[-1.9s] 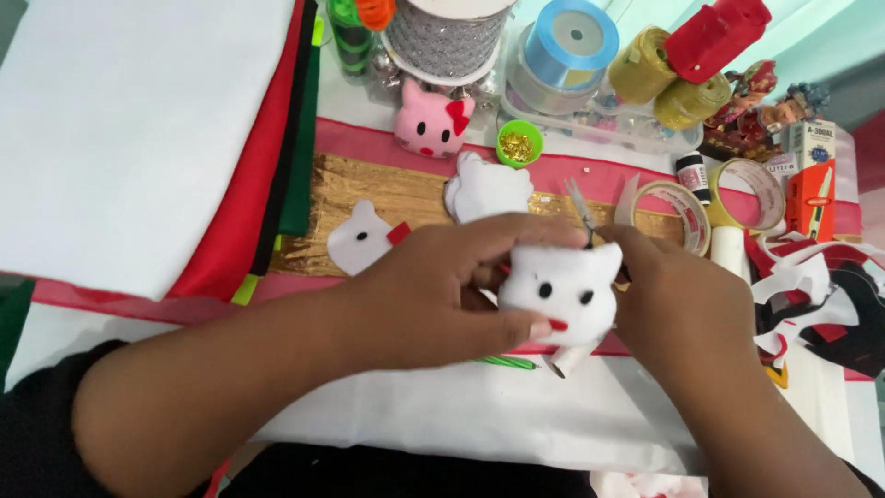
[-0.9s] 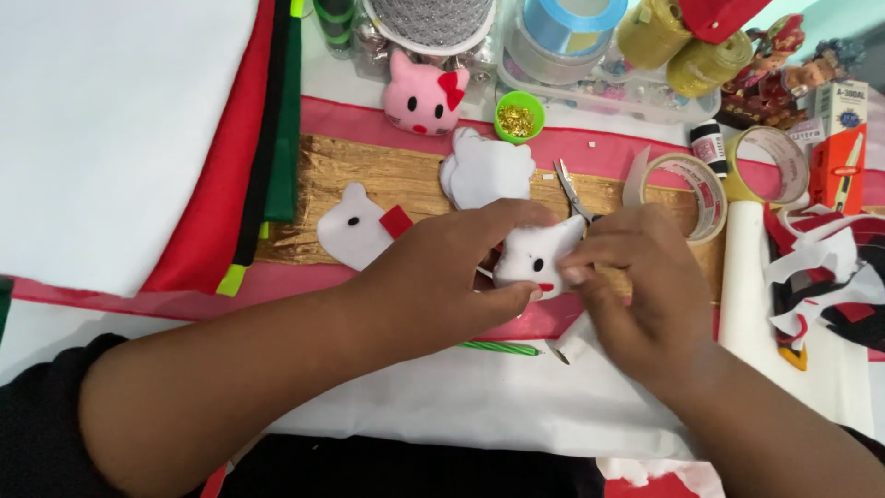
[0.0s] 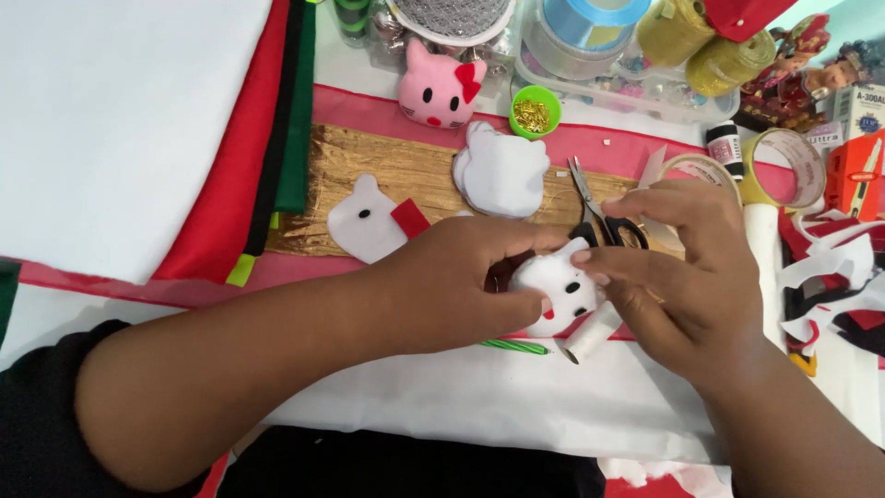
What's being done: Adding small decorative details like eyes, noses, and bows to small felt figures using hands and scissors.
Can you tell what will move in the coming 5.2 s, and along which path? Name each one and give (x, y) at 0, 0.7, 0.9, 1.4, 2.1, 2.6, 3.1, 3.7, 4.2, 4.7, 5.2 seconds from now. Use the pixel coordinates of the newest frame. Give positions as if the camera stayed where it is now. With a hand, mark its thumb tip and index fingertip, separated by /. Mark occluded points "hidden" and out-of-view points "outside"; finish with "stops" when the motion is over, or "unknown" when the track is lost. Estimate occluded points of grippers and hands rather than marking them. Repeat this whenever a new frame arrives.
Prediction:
white stuffed felt cat head: (557, 290) (552, 311) (560, 301) (567, 243) (566, 254) (571, 259) (567, 265) (565, 271) (561, 257) (568, 237) (541, 177)
left hand: (533, 303)/(574, 256) (534, 311)/(574, 282) (539, 302)/(575, 257) (534, 270)/(567, 191) (538, 285)/(571, 223) (542, 288)/(556, 233) (560, 253)/(558, 257) (555, 269)/(567, 238) (551, 268)/(564, 237) (557, 253)/(563, 198) (526, 196)/(533, 154)
right hand: (605, 257)/(582, 260) (670, 201)/(666, 210) (644, 199)/(676, 240) (648, 243)/(654, 248) (606, 261)/(624, 244) (618, 256)/(635, 216) (595, 267)/(615, 211) (583, 276)/(608, 212) (582, 271)/(620, 197) (604, 261)/(653, 176) (548, 193)/(548, 153)

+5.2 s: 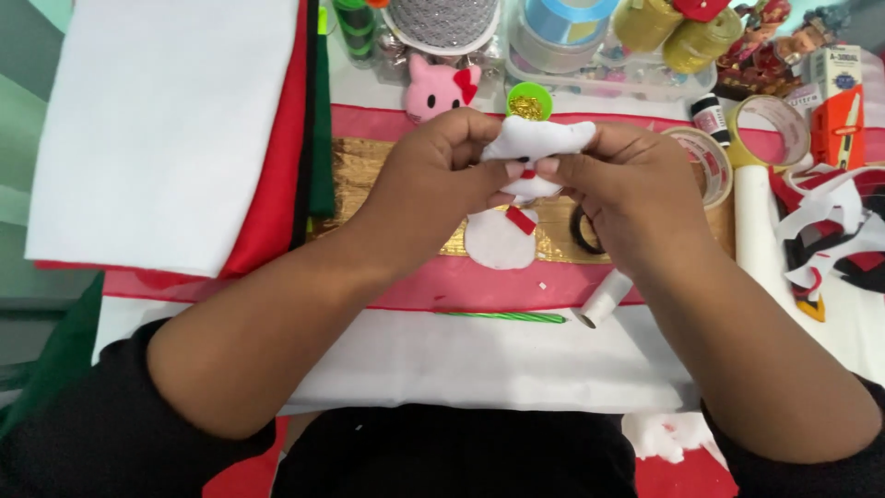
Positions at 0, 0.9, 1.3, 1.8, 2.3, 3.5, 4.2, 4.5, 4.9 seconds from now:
white stuffed felt cat head: (534, 154) (500, 169) (503, 171) (506, 160) (501, 142) (517, 112) (502, 103) stops
black-handled scissors: (584, 228) (584, 228) (584, 228) (584, 228) (584, 228) (599, 197) (596, 131) stops
left hand: (522, 170)/(524, 135) (461, 133)/(474, 123) (449, 169)/(485, 129) (452, 149)/(489, 100) (444, 140)/(478, 93) (457, 125)/(469, 66) (457, 121)/(438, 75) stops
right hand: (542, 167)/(538, 133) (576, 164)/(556, 150) (550, 185)/(540, 176) (548, 175)/(543, 178) (612, 163)/(610, 145) (606, 237)/(620, 207) (615, 173)/(602, 121) (612, 170)/(601, 121) (622, 169)/(604, 117)

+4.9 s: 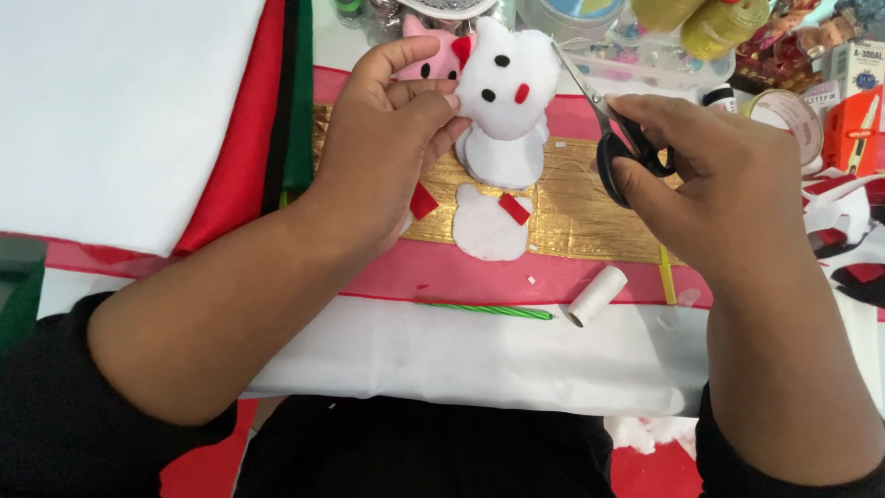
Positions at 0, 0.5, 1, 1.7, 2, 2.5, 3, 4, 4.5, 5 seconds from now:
white stuffed felt cat head: (507, 79) (509, 81) (509, 80) (509, 82) (508, 82) (510, 85) (513, 100) (513, 106) (515, 105) (510, 115)
black-handled scissors: (608, 116) (619, 112) (613, 115) (611, 116) (614, 113) (618, 112) (616, 125) (607, 131) (613, 131) (639, 147)
left hand: (457, 95)/(436, 41) (456, 96)/(437, 41) (452, 96)/(441, 37) (453, 97)/(442, 40) (454, 96)/(442, 41) (457, 94)/(445, 40) (454, 105)/(454, 37) (458, 108)/(462, 42) (458, 110)/(461, 41) (454, 114)/(461, 41)
right hand: (632, 163)/(618, 103) (645, 158)/(633, 106) (637, 162)/(628, 112) (628, 163)/(620, 112) (633, 159)/(628, 104) (643, 150)/(632, 107) (636, 166)/(626, 126) (631, 177)/(616, 120) (634, 176)/(626, 121) (646, 177)/(654, 118)

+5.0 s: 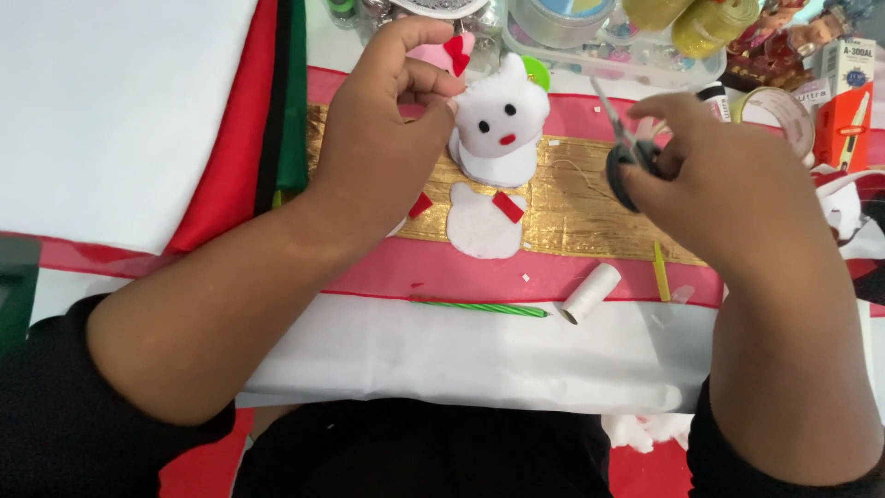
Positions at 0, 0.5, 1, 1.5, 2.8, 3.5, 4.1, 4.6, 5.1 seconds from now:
white stuffed felt cat head: (501, 112) (501, 176) (502, 200) (504, 200) (529, 164) (513, 161) (510, 148) (448, 123) (432, 117)
black-handled scissors: (625, 141) (584, 183) (563, 213) stops
left hand: (445, 112)/(451, 39) (454, 154)/(488, 102) (464, 169)/(500, 114) (463, 171)/(501, 112) (519, 179)/(524, 94) (513, 171)/(514, 92) (492, 128)/(509, 103) (416, 112)/(434, 88) (395, 125)/(409, 92)
right hand: (637, 173)/(645, 115) (588, 206)/(592, 169) (550, 189)/(549, 199) (579, 170)/(566, 184) (548, 192)/(545, 121) (549, 190)/(552, 121) (549, 182)/(563, 119) (622, 113)/(623, 101) (541, 207)/(537, 205)

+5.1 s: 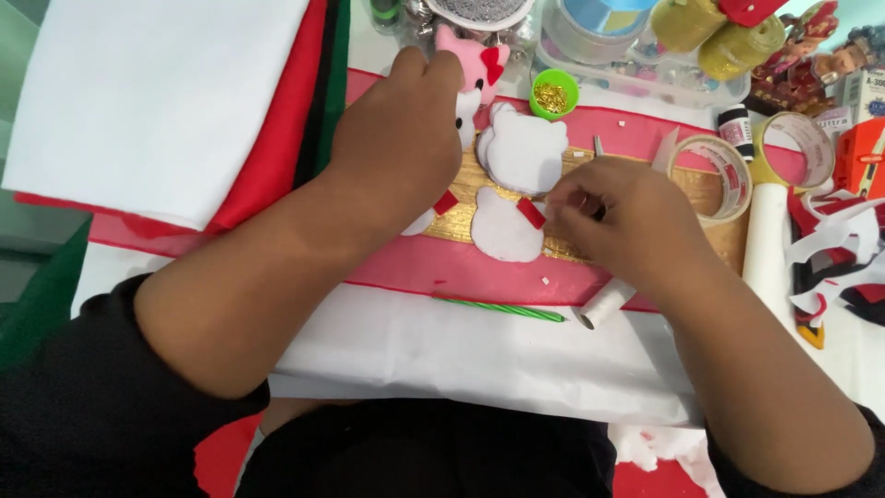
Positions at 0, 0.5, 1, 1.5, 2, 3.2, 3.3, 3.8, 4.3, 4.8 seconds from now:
white stuffed felt cat head: (465, 120) (492, 105) (495, 92) (529, 209) (521, 219) (519, 219) (520, 219) (520, 219) (526, 221) (549, 195)
small red felt rectangle: (531, 212) (529, 208) (533, 201) (576, 159) (548, 205) (545, 195) (543, 195) (546, 191) (550, 192) (583, 170)
left hand: (429, 126)/(445, 95) (440, 106)/(500, 60) (452, 80)/(493, 32) (507, 183)/(551, 158) (497, 191)/(545, 157) (500, 198)/(546, 154) (499, 197)/(546, 153) (500, 195)/(548, 152) (506, 200)/(557, 160) (550, 195)/(563, 168)
right hand: (564, 212)/(560, 210) (535, 223)/(542, 209) (555, 213)/(542, 208) (585, 166)/(584, 175) (560, 210)/(563, 211) (560, 206)/(562, 199) (555, 204)/(557, 201) (558, 200)/(558, 200) (566, 211)/(568, 205) (591, 182)/(598, 187)

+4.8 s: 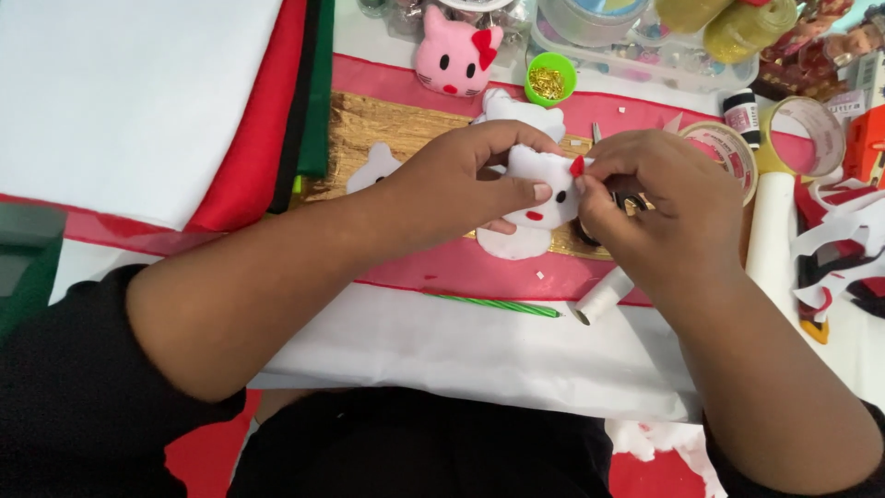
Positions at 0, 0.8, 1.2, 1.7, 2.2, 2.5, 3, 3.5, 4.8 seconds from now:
white stuffed felt cat head: (543, 190) (520, 190) (517, 193) (530, 186) (534, 190) (531, 193) (525, 209) (549, 191) (526, 207)
small red felt rectangle: (577, 166) (547, 173) (551, 167) (561, 166) (563, 164) (561, 166) (556, 180) (644, 115) (554, 172)
left hand: (544, 190)/(559, 161) (538, 172)/(542, 173) (549, 174)/(546, 168) (547, 186)/(560, 167) (544, 177)/(557, 155) (544, 181)/(550, 168) (536, 191)/(545, 184) (526, 190)/(531, 163) (510, 172)/(534, 160)
right hand: (588, 176)/(595, 181) (576, 186)/(570, 175) (556, 183)/(576, 169) (575, 174)/(579, 166) (577, 173)/(582, 166) (578, 176)/(576, 159) (574, 196)/(572, 193) (643, 136)/(671, 112) (570, 178)/(559, 163)

